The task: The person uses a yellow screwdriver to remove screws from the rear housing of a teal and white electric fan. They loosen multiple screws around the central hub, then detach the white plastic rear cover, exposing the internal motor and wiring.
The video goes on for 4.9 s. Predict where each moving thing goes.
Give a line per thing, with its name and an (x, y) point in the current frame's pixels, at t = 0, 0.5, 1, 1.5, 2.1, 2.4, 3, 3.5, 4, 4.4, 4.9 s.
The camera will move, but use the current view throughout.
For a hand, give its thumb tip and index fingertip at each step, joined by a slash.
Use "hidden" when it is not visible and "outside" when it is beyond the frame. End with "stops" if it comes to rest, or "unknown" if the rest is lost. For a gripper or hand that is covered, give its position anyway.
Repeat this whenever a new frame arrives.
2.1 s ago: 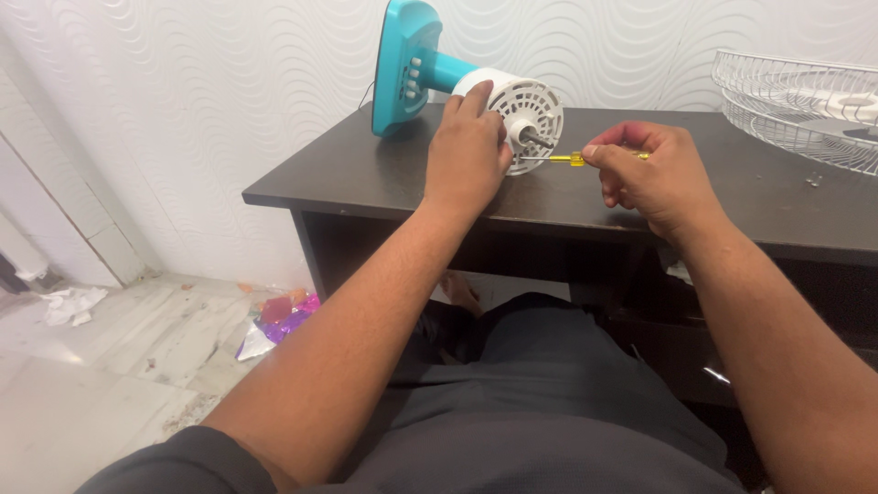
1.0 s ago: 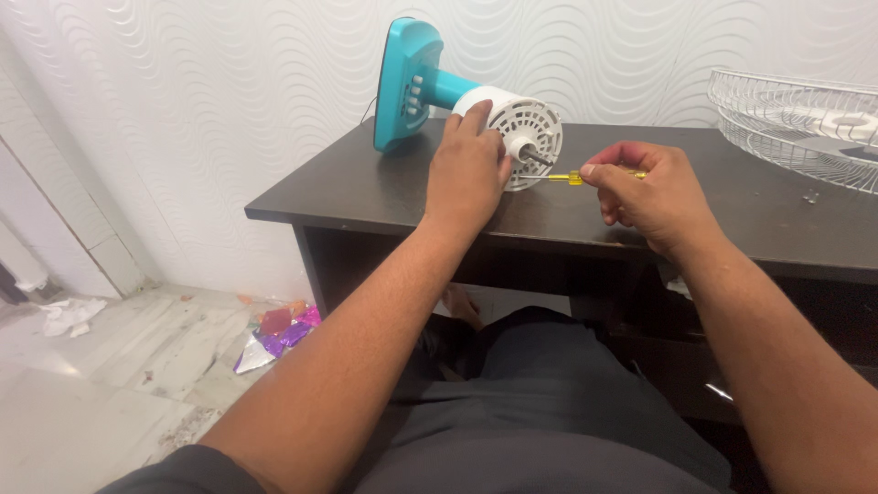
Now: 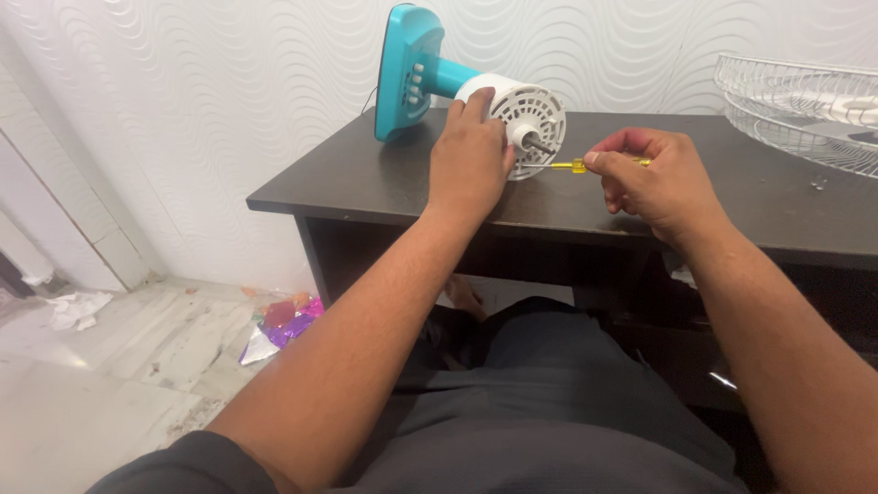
yellow screwdriver: (578, 166) (577, 165) (577, 166) (575, 158) (615, 143) (586, 161) (582, 181) stops
white fan motor housing: (521, 126) (521, 126) (521, 127) (518, 119) (521, 123) (522, 125) (523, 115) (495, 124) (495, 108) (510, 110) (509, 112)
small metal screw: hidden hidden hidden hidden hidden hidden hidden (602, 137) (683, 155) (746, 170) (823, 187)
left hand: (510, 148)/(498, 141) (506, 157)/(505, 143) (510, 149)/(500, 144) (501, 156)/(502, 144) (506, 149)/(497, 144) (508, 151)/(496, 142) (538, 136)/(528, 136) (592, 140)/(583, 139) (572, 142)/(578, 125) (542, 156)/(557, 147) (539, 171)/(556, 147)
right hand: (590, 158)/(590, 166) (589, 158)/(589, 165) (589, 161)/(589, 167) (586, 155)/(587, 164) (623, 149)/(606, 140) (585, 177)/(582, 167) (601, 146)/(596, 143) (607, 138)/(596, 147) (651, 150)/(644, 152) (806, 193)/(830, 195) (797, 233)/(812, 222)

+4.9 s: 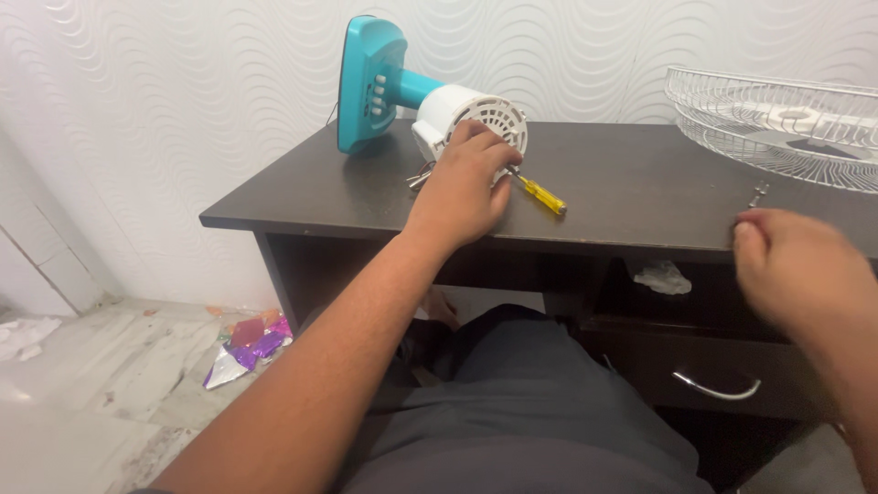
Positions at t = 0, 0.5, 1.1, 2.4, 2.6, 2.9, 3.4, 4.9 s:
yellow screwdriver: (538, 192) (538, 192) (538, 192) (554, 162) (558, 153) (551, 159) (561, 149) (551, 190)
white fan motor housing: (471, 126) (471, 127) (471, 129) (480, 142) (481, 130) (474, 111) stops
left hand: (503, 184)/(517, 160) (506, 193)/(516, 159) (506, 192)/(517, 159) (519, 162)/(523, 98) (517, 117)/(500, 76) (482, 73)/(447, 53) (489, 93)/(436, 56) (495, 103)/(437, 59)
right hand: (745, 237)/(758, 225) (704, 218)/(733, 208) (695, 199)/(727, 204) (561, 166)/(583, 173) (568, 161)/(588, 163) (560, 160)/(574, 166) (564, 155)/(569, 146) (494, 107)/(509, 100)

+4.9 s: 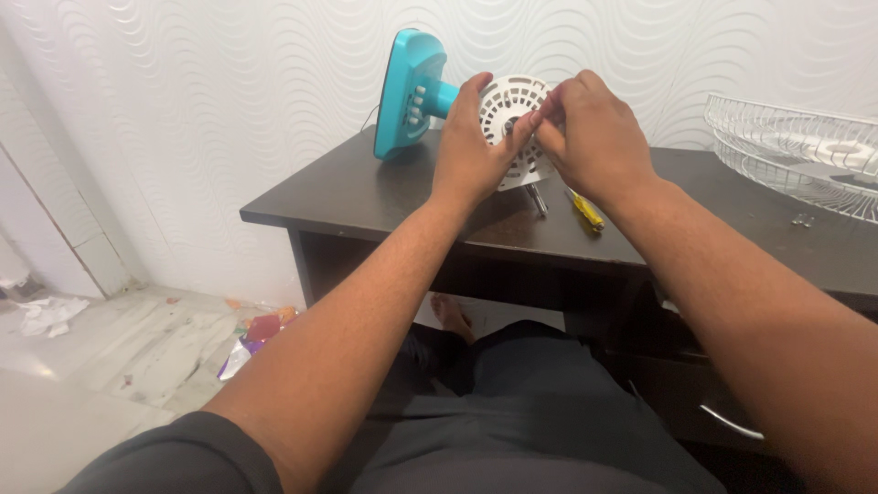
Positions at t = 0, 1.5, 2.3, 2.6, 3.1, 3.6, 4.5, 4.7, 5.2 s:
white fan motor housing: (513, 129) (511, 156) stops
small metal screw: hidden (750, 236) hidden hidden hidden (794, 223) (791, 225) (790, 224) hidden
left hand: (538, 121)/(484, 76) (511, 196)/(457, 120) (510, 201)/(457, 124) (511, 202)/(458, 123) (508, 202)/(458, 124) stops
right hand: (537, 124)/(552, 119) (684, 251)/(714, 255) (697, 213)/(738, 232) (699, 218)/(740, 235) (737, 223)/(789, 242) (801, 235)/(815, 228) (799, 237)/(816, 221) (795, 234)/(818, 217) (783, 236)/(779, 226)

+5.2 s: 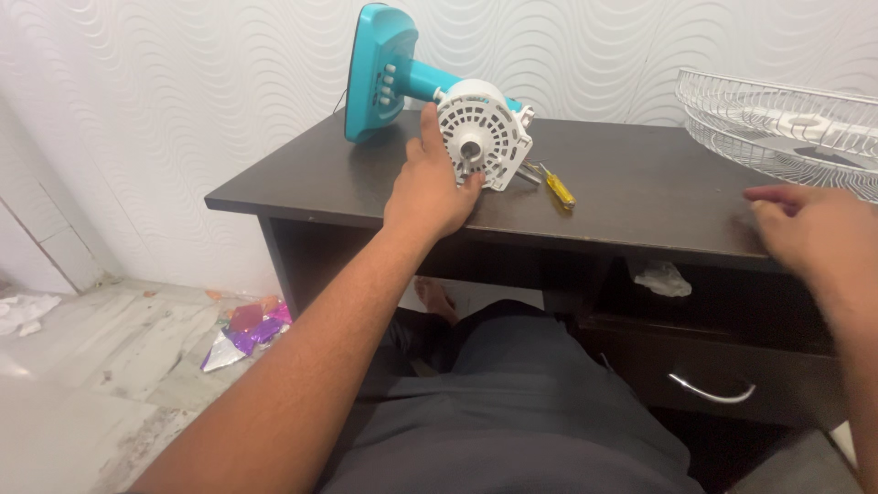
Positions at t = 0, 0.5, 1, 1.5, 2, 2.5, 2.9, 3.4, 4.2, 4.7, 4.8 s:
yellow screwdriver: (558, 187) (564, 183) (588, 117) (584, 113) (622, 104) (615, 114) (600, 84) (585, 108) (536, 107) (506, 93) (497, 91)
white fan motor housing: (480, 133) (485, 136) (482, 134) (493, 116) (533, 122) (531, 118) (530, 118) (516, 119) (504, 149) stops
left hand: (478, 180)/(421, 102) (455, 161)/(430, 116) (486, 141)/(425, 113) (491, 101)/(466, 46) (548, 114)/(523, 57) (547, 109)/(507, 53) (544, 112)/(508, 56) (530, 111)/(492, 58) (506, 170)/(492, 91) (502, 166)/(458, 98) (502, 169)/(462, 96)
right hand: (757, 206)/(754, 197) (564, 197)/(591, 182) (613, 128)/(618, 130) (603, 122)/(587, 100) (635, 102)/(623, 104) (639, 98)/(614, 129) (632, 44)/(633, 87) (598, 101)/(589, 131) (543, 110)/(564, 105) (517, 90)/(540, 76) (510, 94)/(526, 77)

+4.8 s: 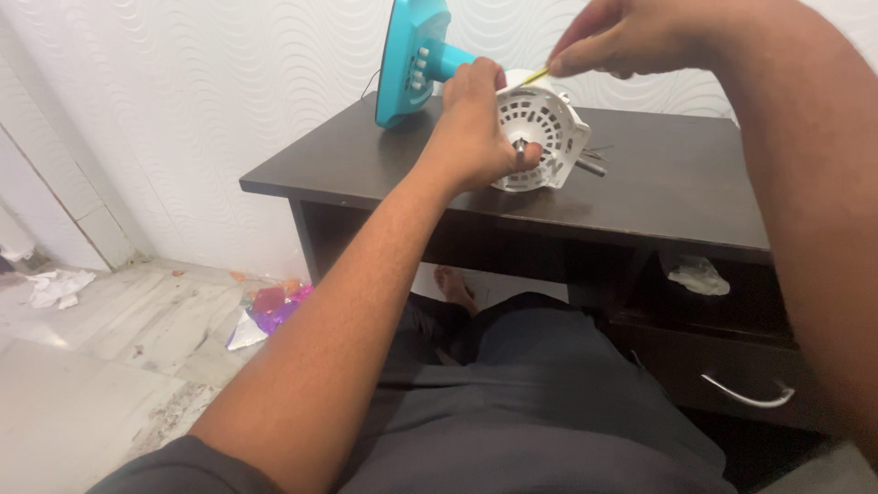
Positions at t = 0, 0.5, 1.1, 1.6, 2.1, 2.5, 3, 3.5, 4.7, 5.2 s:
yellow screwdriver: (539, 74) (635, 130) (612, 148) (591, 141) (594, 123) (586, 131) (595, 146) (576, 160) (577, 155) (574, 142)
white fan motor housing: (535, 132) (529, 134) (524, 136) (522, 134) (506, 132) (508, 130) (488, 127) (504, 131) (502, 147) (508, 154)
left hand: (536, 157)/(500, 80) (532, 152)/(485, 93) (520, 149)/(496, 86) (521, 150)/(503, 86) (503, 148)/(480, 87) (500, 154)/(494, 83) (486, 146)/(454, 87) (510, 147)/(448, 106) (481, 173)/(444, 131) (527, 147)/(520, 118)
right hand: (552, 79)/(567, 61) (646, 131)/(653, 137) (622, 147)/(627, 156) (603, 140)/(609, 151) (608, 120)/(611, 123) (601, 135)/(593, 129) (590, 163)/(574, 155) (530, 157)/(558, 161) (537, 177)/(556, 152) (566, 161)/(591, 116)

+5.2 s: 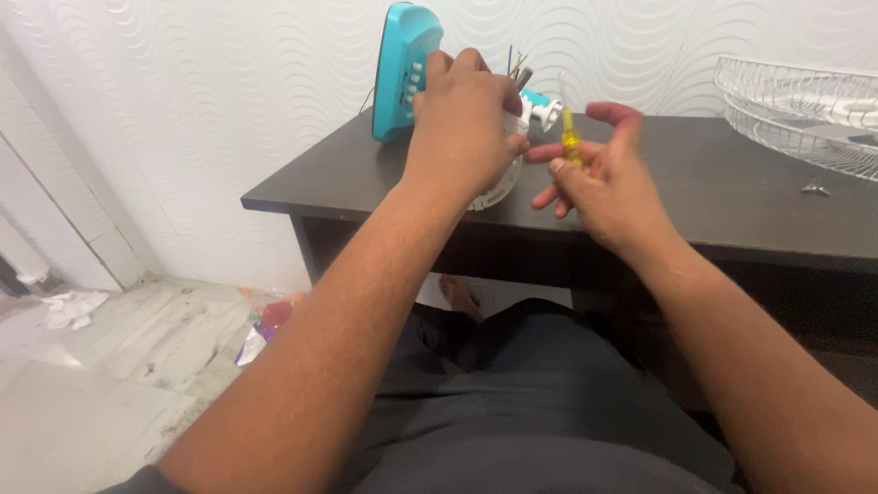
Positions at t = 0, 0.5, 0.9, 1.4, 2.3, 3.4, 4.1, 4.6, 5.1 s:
yellow screwdriver: (569, 139) (599, 115) (582, 112) (555, 136) (609, 127) (605, 139) (554, 161) (548, 156) (540, 142)
white fan motor housing: (502, 154) (504, 140) (504, 137) (504, 133) (480, 128) (502, 145) (500, 135) (503, 130) (488, 139)
left hand: (521, 145)/(513, 116) (525, 173)/(513, 107) (526, 170)/(510, 107) (525, 164)/(507, 101) (510, 131)/(465, 96) (471, 121)/(411, 136) (532, 169)/(504, 99) (533, 156)/(513, 100) (515, 159)/(490, 100)
right hand: (562, 159)/(586, 112) (578, 120)/(589, 109) (562, 114)/(576, 100) (535, 147)/(528, 127) (614, 100)/(611, 111) (598, 148)/(610, 117) (563, 166)/(564, 168) (541, 151)/(545, 142) (549, 154)/(539, 143)

